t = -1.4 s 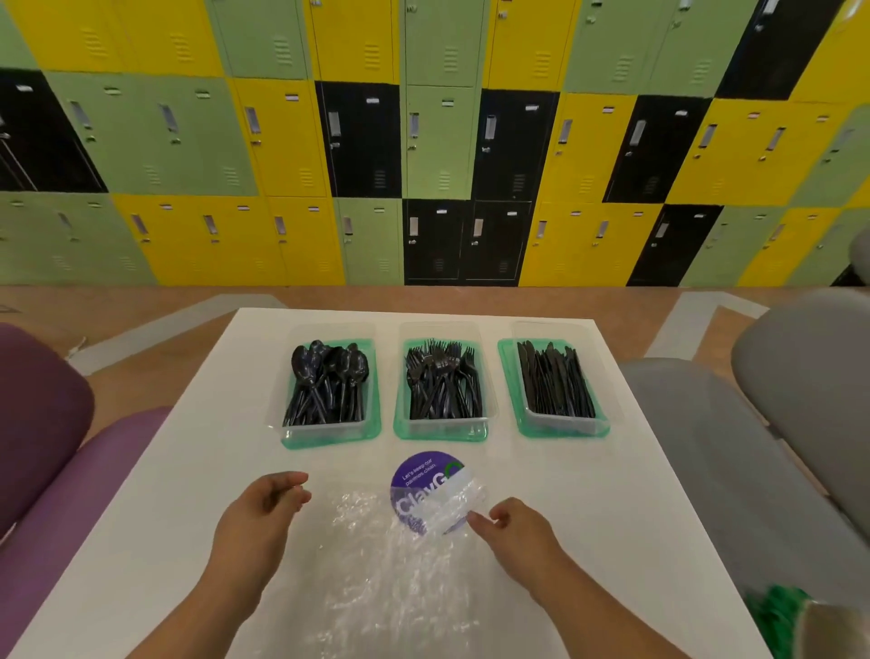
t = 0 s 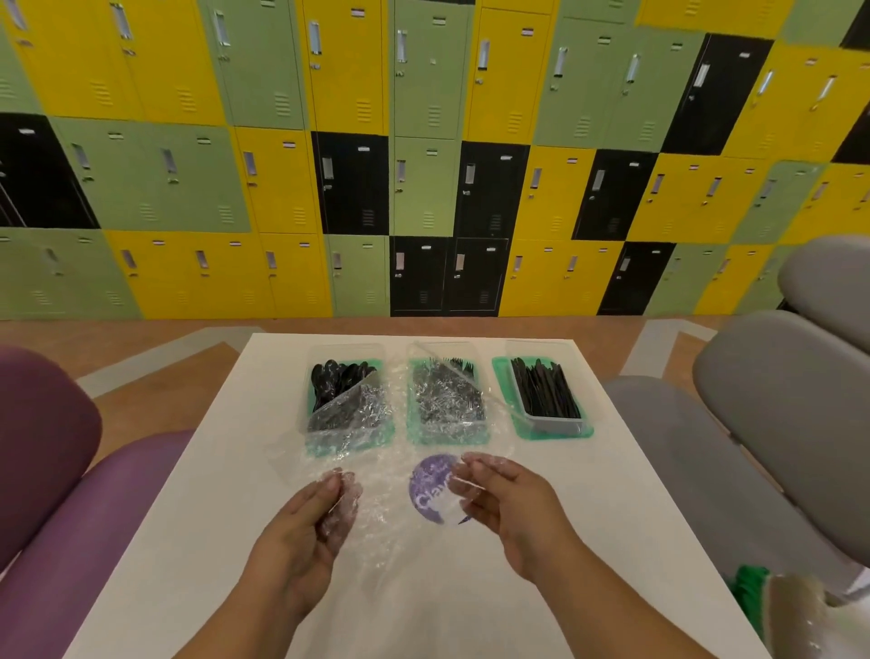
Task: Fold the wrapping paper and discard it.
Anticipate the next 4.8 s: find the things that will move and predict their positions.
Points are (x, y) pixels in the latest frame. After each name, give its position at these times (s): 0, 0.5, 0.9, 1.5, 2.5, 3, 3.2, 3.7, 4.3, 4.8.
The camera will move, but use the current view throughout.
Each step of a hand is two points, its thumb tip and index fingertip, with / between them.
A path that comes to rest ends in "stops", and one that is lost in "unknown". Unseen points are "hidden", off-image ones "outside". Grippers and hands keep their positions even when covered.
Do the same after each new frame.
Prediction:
clear plastic wrapper: (401, 455) (398, 434) (416, 443) (435, 472) (425, 455) (443, 483) (449, 481) (442, 439) (458, 465) (482, 489)
left hand: (341, 486)/(347, 480) (269, 380)/(344, 434) (365, 436)/(370, 435) (336, 430)/(354, 450) (420, 455)/(383, 427) (401, 478)/(412, 460) (385, 469)/(389, 464) (424, 425)/(416, 423) (448, 461)/(447, 458) (451, 485)/(459, 474)
right hand: (467, 469)/(460, 463) (485, 436)/(474, 432) (482, 413)/(472, 416) (500, 458)/(501, 453) (462, 427)/(461, 426) (469, 445)/(463, 445) (500, 460)/(484, 455) (496, 388)/(464, 409) (465, 455)/(465, 442) (500, 500)/(483, 476)

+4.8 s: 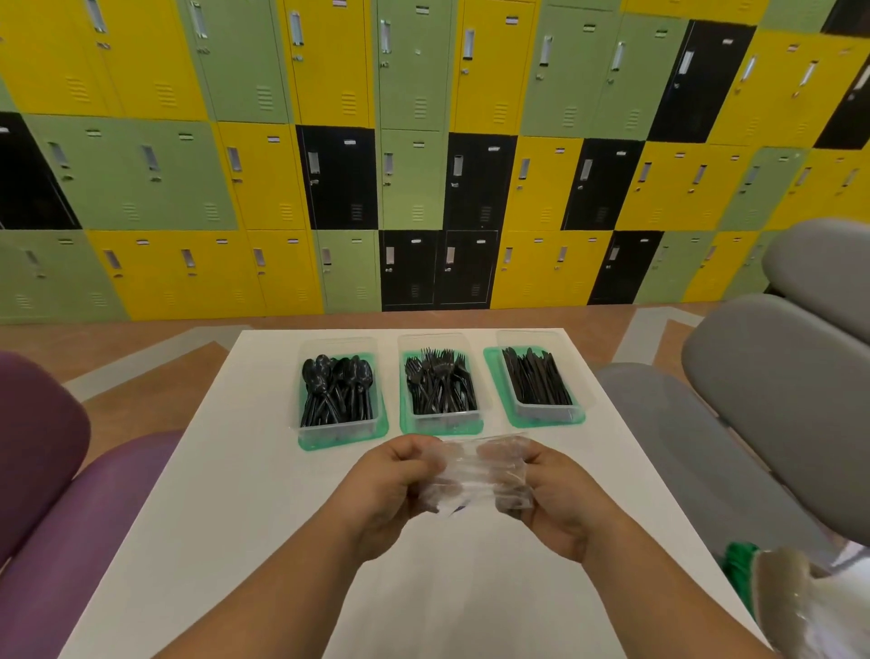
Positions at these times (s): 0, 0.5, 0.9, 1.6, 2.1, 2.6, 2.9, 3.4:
clear plastic wrapper: (474, 476) (478, 478) (513, 495) (768, 609) outside (857, 657) (837, 644) (851, 639)
left hand: (444, 473)/(451, 462) (466, 478)/(463, 476) (506, 501)/(497, 484) (694, 575)/(686, 574) (712, 575)/(707, 576) (665, 567)/(665, 565) (644, 558)/(644, 559) (621, 602)/(588, 526)
right hand: (492, 486)/(475, 462) (515, 474)/(487, 454) (537, 497)/(527, 482) (809, 632)/(797, 620) outside outside (867, 644)/outside (840, 623)/outside

